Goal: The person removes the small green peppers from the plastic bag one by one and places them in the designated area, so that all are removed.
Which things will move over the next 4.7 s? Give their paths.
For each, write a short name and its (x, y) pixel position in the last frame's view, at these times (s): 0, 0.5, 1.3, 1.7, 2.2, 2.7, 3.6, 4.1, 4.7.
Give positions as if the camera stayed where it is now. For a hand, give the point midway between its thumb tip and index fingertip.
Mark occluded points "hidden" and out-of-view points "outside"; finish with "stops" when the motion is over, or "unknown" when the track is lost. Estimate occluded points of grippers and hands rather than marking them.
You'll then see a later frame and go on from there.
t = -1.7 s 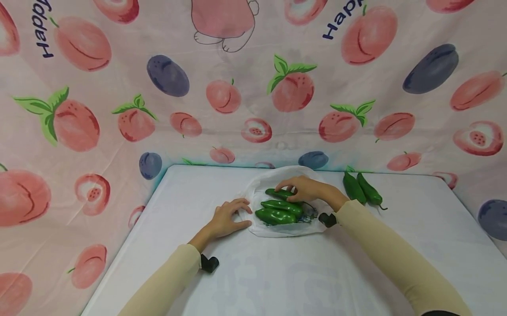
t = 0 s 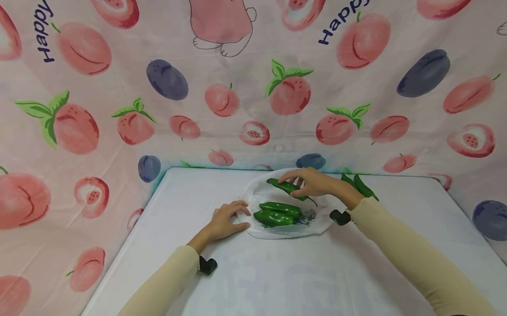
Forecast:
green pepper: (287, 187) (304, 182) (336, 177) (352, 174) (373, 173) (386, 179) (383, 188) (380, 190) (379, 192)
right hand: (286, 189) (302, 184) (333, 178) (349, 176) (370, 175) (382, 177) (380, 185) (377, 187) (375, 188)

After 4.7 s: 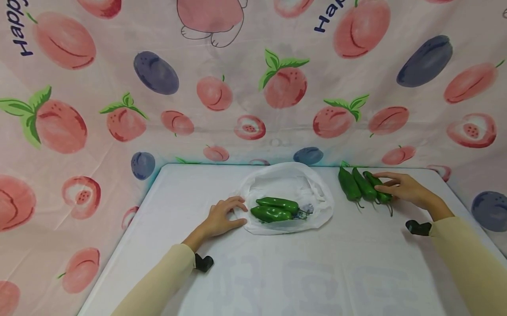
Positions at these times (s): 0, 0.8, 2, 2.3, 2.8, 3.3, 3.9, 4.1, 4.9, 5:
right hand: (373, 182) (374, 182) (376, 170) (370, 167) (346, 163) (323, 165) (301, 173) (295, 176) (276, 193) (275, 195)

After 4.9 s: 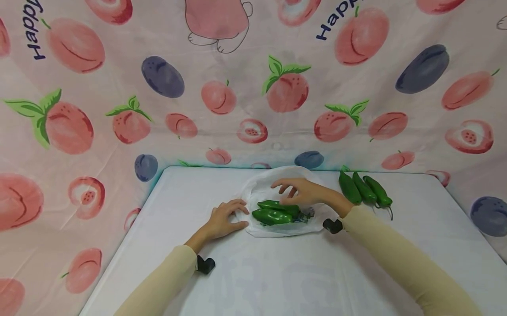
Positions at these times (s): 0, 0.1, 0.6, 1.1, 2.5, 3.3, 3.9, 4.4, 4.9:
green pepper: (278, 205) (278, 205) (277, 205) (277, 205) (283, 201) (300, 199) (322, 207) (339, 214) (353, 222)
right hand: (277, 195) (277, 197) (277, 205) (277, 206) (282, 202) (299, 199) (319, 205) (335, 212) (349, 219)

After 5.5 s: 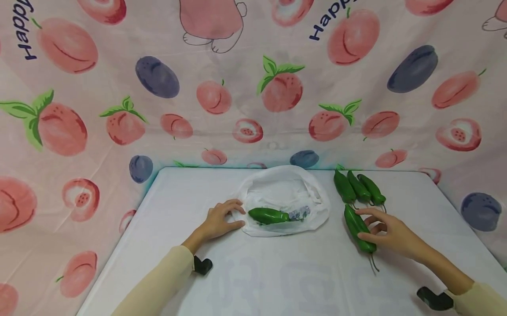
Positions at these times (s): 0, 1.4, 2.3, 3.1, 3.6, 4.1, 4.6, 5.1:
right hand: (356, 223) (358, 224) (359, 224) (363, 221) (362, 202) (353, 197) (339, 192) (318, 189)

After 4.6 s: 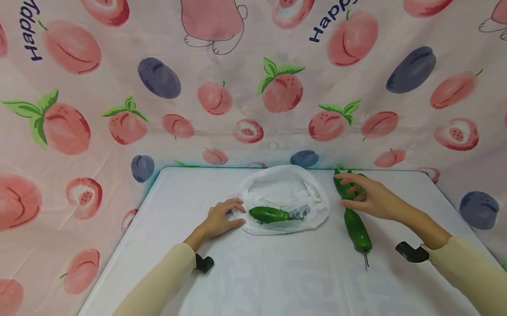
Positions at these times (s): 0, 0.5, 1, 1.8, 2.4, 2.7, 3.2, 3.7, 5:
green pepper: (269, 214) (269, 214) (269, 214) (269, 214) (269, 214) (268, 214) (268, 214) (268, 214) (271, 201)
right hand: (338, 191) (318, 188) (297, 192) (273, 202) (268, 212) (268, 215) (268, 215) (268, 215) (270, 202)

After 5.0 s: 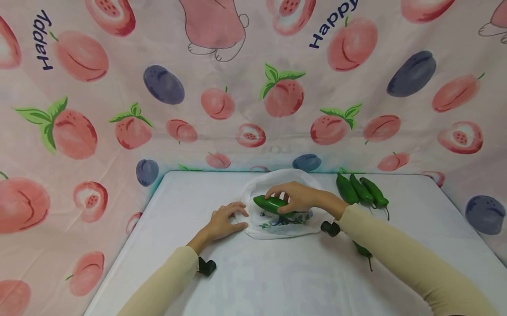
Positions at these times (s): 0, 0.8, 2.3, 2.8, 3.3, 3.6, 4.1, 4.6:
green pepper: (273, 205) (290, 199) (360, 206) (370, 211) (377, 218) (378, 224) (378, 229) (378, 230)
right hand: (272, 205) (288, 199) (359, 205) (368, 209) (377, 215) (377, 220) (376, 224) (376, 224)

